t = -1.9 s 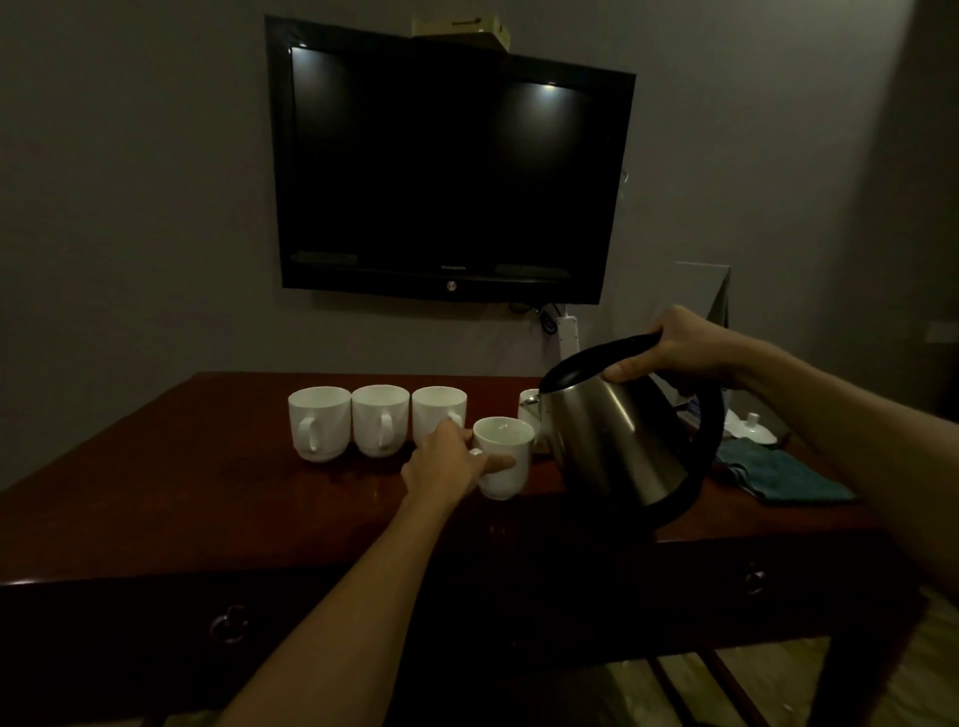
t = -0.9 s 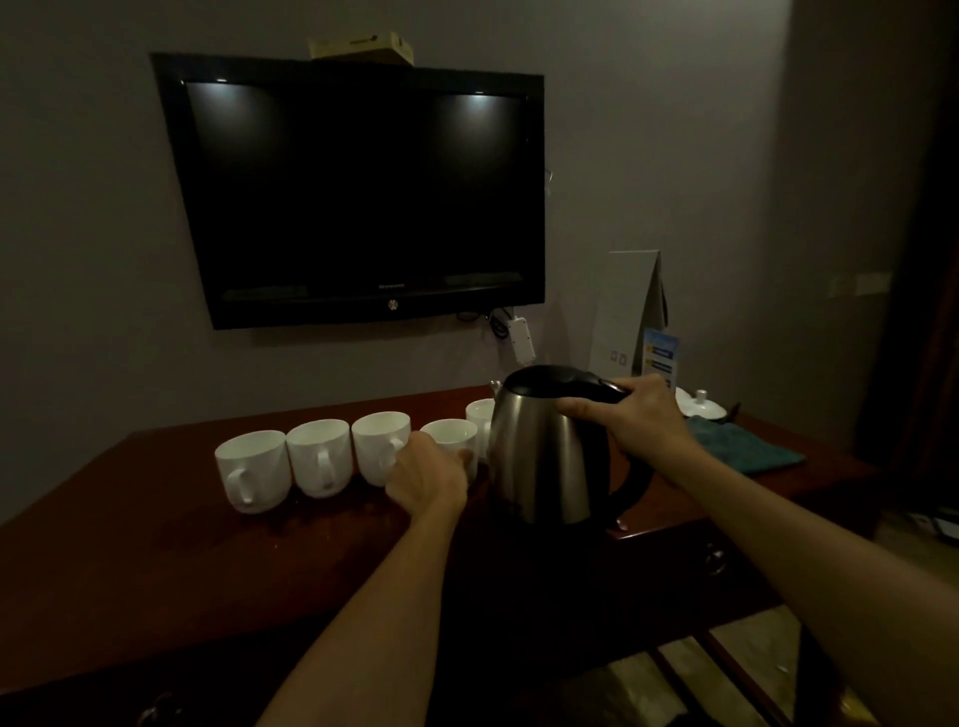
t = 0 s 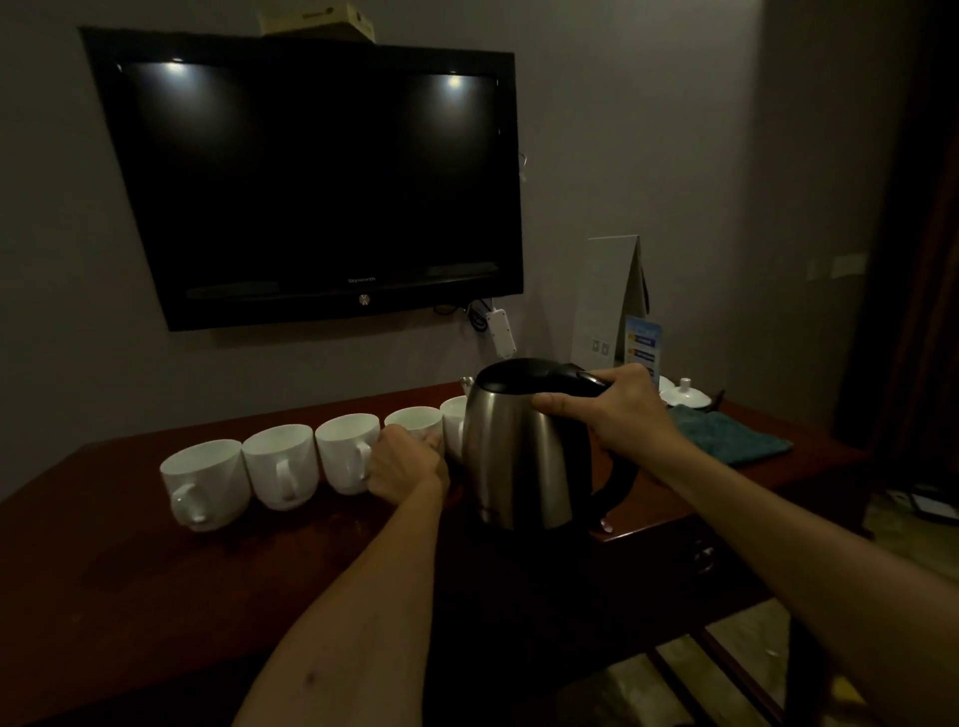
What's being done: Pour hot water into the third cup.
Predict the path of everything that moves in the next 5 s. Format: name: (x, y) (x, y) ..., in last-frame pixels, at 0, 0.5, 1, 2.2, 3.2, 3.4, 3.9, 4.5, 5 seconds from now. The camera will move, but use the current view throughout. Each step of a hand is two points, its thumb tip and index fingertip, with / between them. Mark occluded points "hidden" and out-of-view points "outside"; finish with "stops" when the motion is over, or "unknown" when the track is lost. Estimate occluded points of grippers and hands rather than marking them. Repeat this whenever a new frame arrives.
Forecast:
stainless steel kettle: (532, 447) (532, 450) (530, 452) (529, 452) (516, 455) (506, 454) (493, 450) stops
white ceramic mug: (348, 453) (348, 453) (346, 445) (370, 498) (393, 497) (392, 497) (383, 493) stops
left hand: (438, 432)/(406, 442) (427, 439)/(399, 443) (365, 445)/(332, 444) (384, 488)/(343, 499) (396, 504)/(371, 479) (394, 502)/(371, 478) (386, 493)/(360, 484) stops
right hand: (539, 401)/(557, 406) (538, 400)/(559, 407) (538, 402)/(556, 407) (537, 402)/(556, 406) (509, 388)/(537, 393) (488, 385)/(521, 387) (460, 386)/(504, 380) (454, 385)/(493, 377) (455, 387)/(497, 378)

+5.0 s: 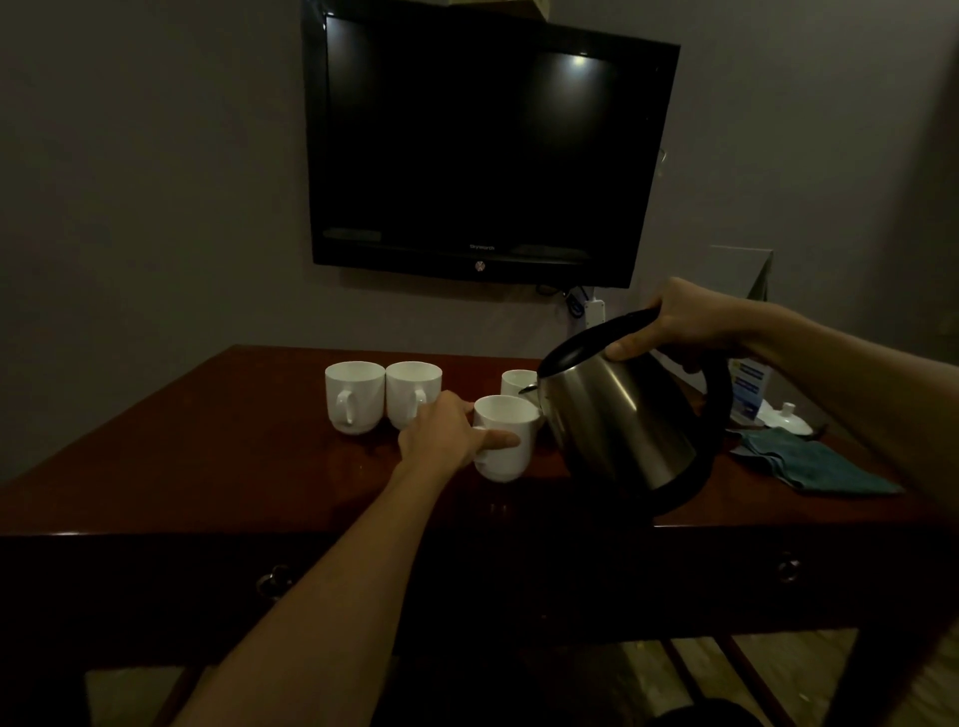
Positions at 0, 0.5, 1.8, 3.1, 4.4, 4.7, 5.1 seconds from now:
right hand: (613, 354)/(642, 355) (612, 353)/(637, 354) (611, 353)/(636, 354) (599, 351)/(623, 350) stops

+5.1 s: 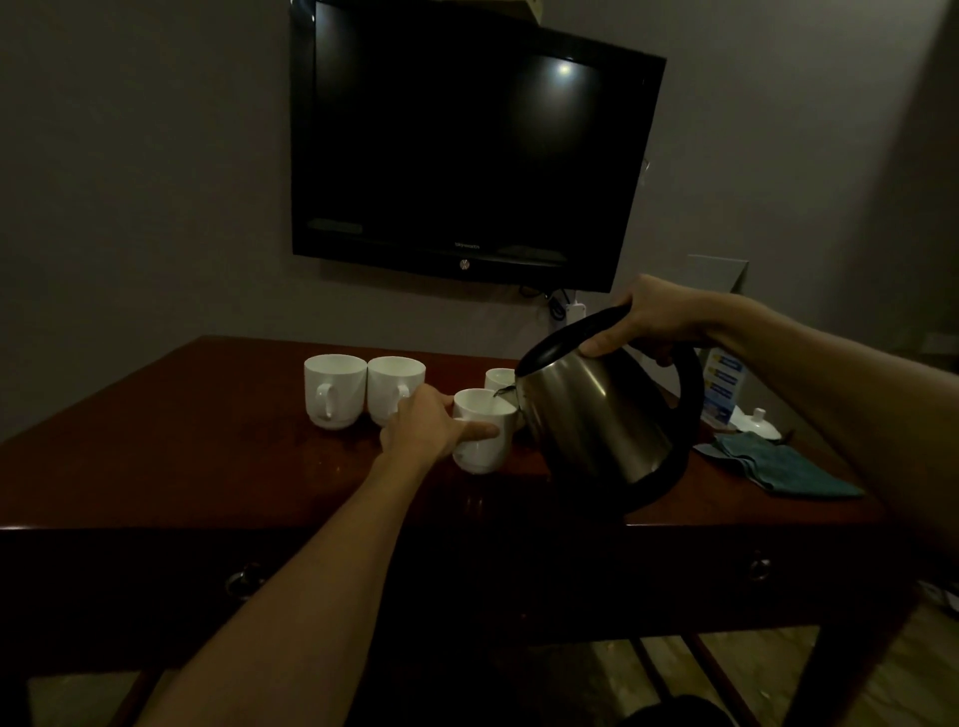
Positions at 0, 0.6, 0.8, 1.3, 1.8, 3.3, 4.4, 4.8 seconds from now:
right hand: (587, 352)/(611, 350) (587, 350)/(613, 346) (585, 349)/(609, 347) (587, 350)/(610, 349) (586, 351)/(610, 347) (585, 351)/(611, 346) (585, 349)/(586, 342) (588, 347)/(564, 317)

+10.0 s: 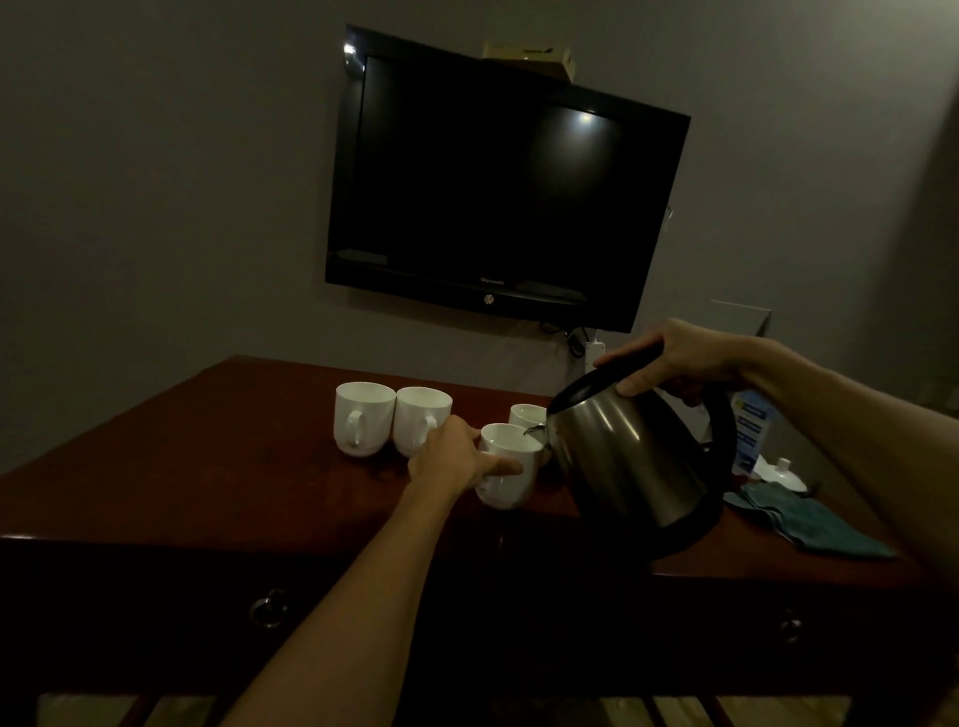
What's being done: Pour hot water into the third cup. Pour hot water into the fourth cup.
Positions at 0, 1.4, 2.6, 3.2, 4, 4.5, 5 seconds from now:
right hand: (623, 387)/(597, 361) (622, 386)/(594, 363) (621, 386)/(592, 360) (624, 387)/(597, 363) (665, 425)/(654, 384) (666, 435)/(667, 393) (671, 433)/(673, 392)

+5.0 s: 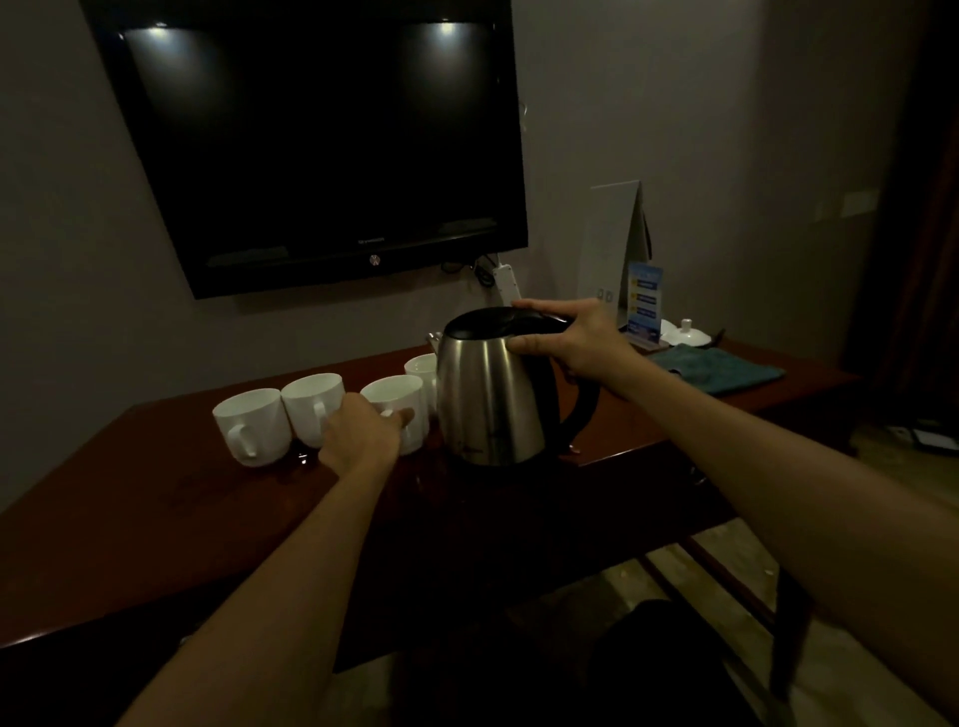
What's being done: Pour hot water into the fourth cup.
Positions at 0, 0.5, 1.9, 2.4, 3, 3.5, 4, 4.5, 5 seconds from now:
stainless steel kettle: (503, 388) (504, 388) (503, 388) (503, 389) (503, 389) (503, 391) (511, 392) (532, 385) (515, 377)
white ceramic mug: (396, 414) (385, 405) (377, 393) stops
white ceramic mug: (315, 408) (315, 408) (315, 408) (316, 404) (330, 426) (357, 436) (391, 438) (429, 432) (430, 432)
left hand: (408, 408)/(377, 412) (398, 401)/(367, 402) (381, 374)/(348, 384) (332, 401)/(292, 403) (339, 411)/(304, 432) (365, 427)/(335, 445) (398, 436)/(364, 451) (437, 435)/(400, 436) (428, 436)/(396, 438)
right hand: (520, 344)/(518, 302) (519, 344)/(517, 301) (517, 344)/(515, 300) (518, 345)/(516, 301) (517, 344)/(515, 300) (517, 346)/(513, 302) (526, 345)/(519, 303) (521, 322)/(506, 292) (490, 321)/(470, 299)

